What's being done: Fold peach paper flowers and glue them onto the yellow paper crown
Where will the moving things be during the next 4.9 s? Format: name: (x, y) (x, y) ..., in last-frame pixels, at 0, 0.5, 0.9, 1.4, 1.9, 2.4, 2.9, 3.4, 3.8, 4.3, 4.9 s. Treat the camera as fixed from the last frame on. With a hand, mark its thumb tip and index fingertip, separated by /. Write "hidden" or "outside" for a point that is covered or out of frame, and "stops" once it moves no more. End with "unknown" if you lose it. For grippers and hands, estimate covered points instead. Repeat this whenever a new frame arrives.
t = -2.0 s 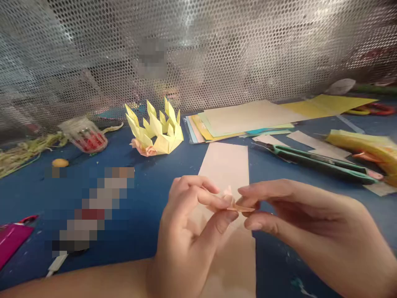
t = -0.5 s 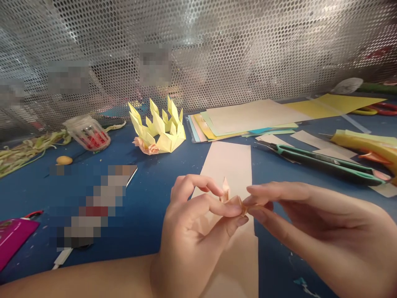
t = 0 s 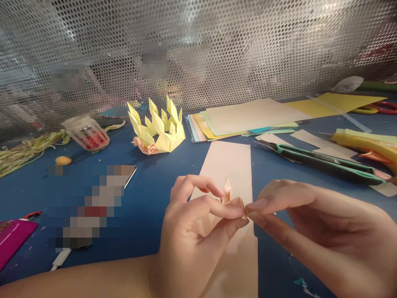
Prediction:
folded peach paper flower: (234, 200) (237, 197) (235, 197) (231, 197) (231, 199) (229, 196) (242, 189) (231, 195) (242, 208) (239, 205) (235, 202)
left hand: (240, 209)/(245, 223) (239, 206)/(243, 216) (235, 207)/(243, 220) (228, 207)/(236, 221) (232, 205)/(242, 217) (251, 228)/(267, 216) (234, 205)/(230, 191) (233, 200)/(230, 201) (244, 199)/(243, 211) (264, 217)/(237, 213) (262, 213)/(233, 211)
right hand: (249, 216)/(254, 220) (243, 209)/(243, 208) (246, 215)/(253, 225) (246, 213)/(241, 211) (248, 211)/(248, 209) (253, 203)/(261, 203) (257, 174)/(251, 183) (239, 185)/(235, 202) (239, 198)/(222, 194) (234, 202)/(243, 211) (233, 202)/(235, 208)

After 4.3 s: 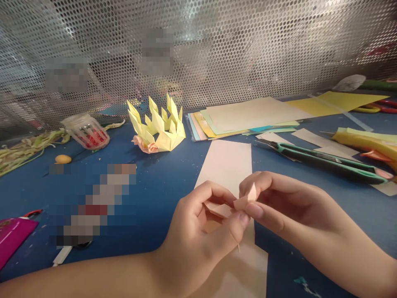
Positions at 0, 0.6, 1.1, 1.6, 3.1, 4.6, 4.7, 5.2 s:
folded peach paper flower: (239, 204) (236, 201) (238, 207) (236, 209) (241, 212) (234, 206) (237, 205) (228, 190)
left hand: (265, 216)/(238, 212) (263, 212)/(234, 210) (246, 200)/(232, 209) (234, 192)/(232, 210) (231, 187)/(220, 182) (236, 199)/(231, 189) (235, 197)/(230, 189) (232, 197)/(224, 193)
right hand: (235, 201)/(243, 210) (234, 201)/(236, 207) (244, 203)/(229, 211) (248, 206)/(241, 220) (249, 197)/(240, 207) (234, 203)/(234, 214) (231, 202)/(232, 210) (234, 202)/(240, 207)

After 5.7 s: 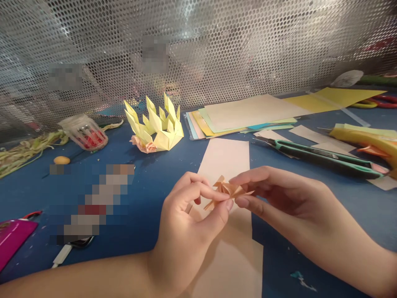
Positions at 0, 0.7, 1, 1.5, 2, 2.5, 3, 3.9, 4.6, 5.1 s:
folded peach paper flower: (226, 190) (223, 190) (225, 195) (224, 196) (227, 186) (227, 188) (217, 182) (221, 188) (219, 182) (220, 186)
left hand: (226, 198)/(231, 211) (225, 196)/(230, 205) (227, 198)/(234, 199) (230, 199)/(224, 186) (230, 191)/(225, 186) (228, 185)/(228, 199) (209, 172)/(216, 181) (205, 170)/(207, 164) (228, 176)/(201, 158) (215, 185)/(208, 178)
right hand: (229, 196)/(230, 193) (230, 195)/(233, 202) (232, 193)/(234, 202) (231, 191)/(235, 203) (232, 185)/(238, 180) (230, 184)/(242, 192) (229, 190)/(225, 186) (232, 186)/(240, 193) (237, 199)/(235, 200) (250, 187)/(236, 202)

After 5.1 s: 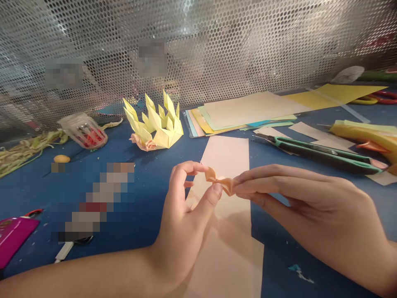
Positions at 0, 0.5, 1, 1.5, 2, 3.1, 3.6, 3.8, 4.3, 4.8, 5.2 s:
folded peach paper flower: (220, 182) (227, 190) (230, 201) (231, 202) (232, 195) (235, 197) (228, 201) (232, 202) (232, 207) (234, 207) (228, 183)
left hand: (215, 182)/(208, 175) (228, 191)/(230, 207) (226, 191)/(222, 211) (229, 190)/(227, 210) (237, 189)/(232, 209) (237, 201)/(241, 202) (231, 205)/(236, 214) (235, 203)/(242, 205) (235, 206)/(244, 215) (241, 215)/(232, 184) (230, 183)/(227, 185)
right hand: (250, 183)/(236, 197) (257, 207)/(233, 211) (254, 213)/(236, 217) (260, 203)/(236, 210) (270, 213)/(239, 216) (265, 199)/(246, 211) (267, 199)/(276, 223) (267, 204)/(294, 241) (256, 203)/(285, 233) (256, 197)/(320, 234) (237, 170)/(255, 169)

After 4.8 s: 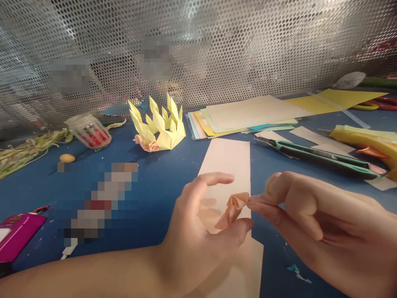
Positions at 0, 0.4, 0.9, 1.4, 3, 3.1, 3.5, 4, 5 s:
folded peach paper flower: (234, 208) (229, 184) (217, 177) (211, 179) (250, 229) (253, 231) (259, 237) (259, 229) (261, 227)
yellow hot glue gun: (371, 142) (371, 142) (371, 142) (371, 142) hidden (371, 143) outside (364, 155) (343, 198)
left hand: (241, 216)/(233, 186) (231, 185)/(228, 187) (210, 166)/(213, 183) (216, 171)/(217, 173) (268, 232)/(252, 229) (270, 235)/(250, 232) (277, 240)/(250, 238) (267, 222)/(262, 225) (267, 218)/(257, 227)
right hand: (255, 198)/(315, 234) (238, 173)/(255, 172) (235, 171)/(232, 180) (184, 136)/(185, 127) unknown

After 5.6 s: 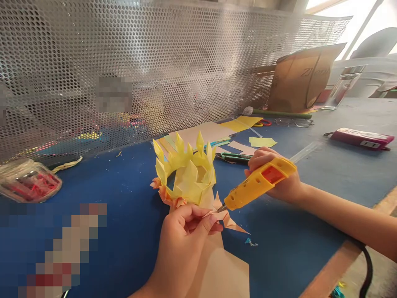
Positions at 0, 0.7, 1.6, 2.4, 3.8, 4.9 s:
yellow hot glue gun: (259, 182) (260, 181) (262, 179) (264, 179) (272, 174) (274, 175)
right hand: (240, 176)/(235, 162) (240, 175)/(235, 161) (242, 173)/(237, 160) (243, 173)/(239, 160) (251, 170)/(247, 157) (248, 167)/(244, 154)

